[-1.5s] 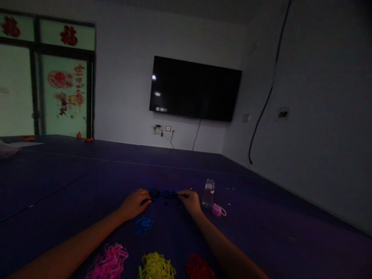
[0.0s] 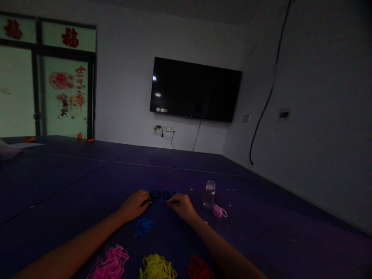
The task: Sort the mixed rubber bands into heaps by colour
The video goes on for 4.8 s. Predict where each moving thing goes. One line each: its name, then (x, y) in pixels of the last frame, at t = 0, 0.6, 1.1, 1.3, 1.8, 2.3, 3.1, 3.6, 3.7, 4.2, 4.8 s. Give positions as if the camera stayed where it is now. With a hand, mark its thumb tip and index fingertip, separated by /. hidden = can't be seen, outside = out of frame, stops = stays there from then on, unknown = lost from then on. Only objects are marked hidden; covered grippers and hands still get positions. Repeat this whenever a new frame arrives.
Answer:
blue rubber band: (166, 201) (146, 216) hidden hidden hidden hidden hidden hidden hidden hidden hidden
left hand: (151, 202)/(152, 205) (153, 203)/(152, 205) (152, 200)/(153, 202) (153, 195)/(155, 197) (157, 196)/(156, 201) (154, 199)/(158, 200) (154, 192)/(153, 196) (149, 183)/(150, 188) (149, 183)/(150, 187) (155, 194)/(159, 195) (156, 194)/(158, 197)
right hand: (168, 205)/(165, 204) (158, 219)/(144, 218) (167, 210)/(154, 207) (176, 202)/(165, 198) (176, 201)/(167, 198) (176, 203)/(168, 201) (176, 203)/(168, 200) (177, 202)/(172, 201) (178, 202)/(173, 200) (175, 202)/(167, 199) (174, 202)/(168, 200)

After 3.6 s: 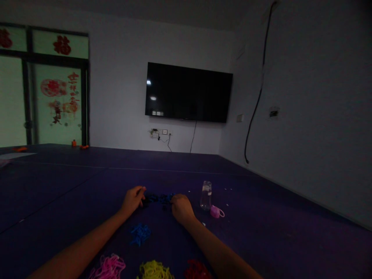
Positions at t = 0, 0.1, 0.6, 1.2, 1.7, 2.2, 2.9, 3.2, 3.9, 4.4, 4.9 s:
blue rubber band: hidden hidden hidden hidden hidden hidden (166, 197) (163, 200) (145, 219) hidden hidden
blue rubber band: hidden hidden hidden hidden hidden hidden hidden hidden hidden (159, 214) (144, 219)
left hand: (145, 188)/(146, 193) (145, 188)/(147, 192) (152, 199)/(157, 199) (153, 199)/(155, 202) (153, 199)/(155, 203) (153, 200)/(155, 204) (153, 198)/(155, 201) (156, 202)/(156, 203) (153, 201)/(155, 205) (153, 202)/(155, 205) (153, 202)/(152, 208)
right hand: (175, 205)/(170, 205) (175, 205)/(170, 204) (172, 206)/(164, 203) (172, 206)/(166, 203) (173, 204)/(165, 197) (167, 205)/(165, 200) (168, 198)/(163, 200) (168, 195)/(163, 199) (153, 210)/(147, 216) (162, 213)/(158, 215) (150, 217)/(143, 221)

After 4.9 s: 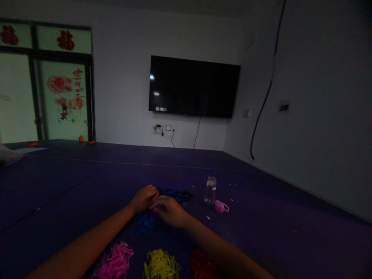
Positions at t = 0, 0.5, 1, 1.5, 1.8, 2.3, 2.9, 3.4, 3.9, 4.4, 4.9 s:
left hand: (158, 196)/(157, 201) (157, 195)/(159, 199) (159, 195)/(158, 200) (159, 198)/(164, 198) (157, 199)/(165, 199) (157, 199)/(166, 200) (156, 199)/(165, 197) (154, 196)/(154, 201) (157, 191)/(155, 197) (154, 195)/(158, 197) (154, 194)/(158, 196)
right hand: (155, 210)/(148, 213) (147, 232)/(134, 231) (161, 214)/(161, 211) (169, 207)/(162, 208) (173, 201)/(165, 198) (175, 197)/(173, 198) (180, 200)/(173, 199) (180, 200)/(173, 200) (179, 200)/(173, 199) (172, 205)/(163, 205) (166, 209)/(156, 207)

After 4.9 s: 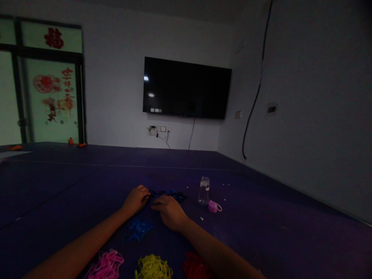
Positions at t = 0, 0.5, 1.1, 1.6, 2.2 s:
left hand: (148, 197)/(152, 199) (146, 197)/(149, 200) (145, 196)/(151, 198) (141, 194)/(148, 195) (146, 197)/(150, 201)
right hand: (160, 212)/(150, 210) (179, 196)/(175, 199) (181, 195)/(175, 196) (179, 196)/(173, 196) (177, 198)/(171, 199)

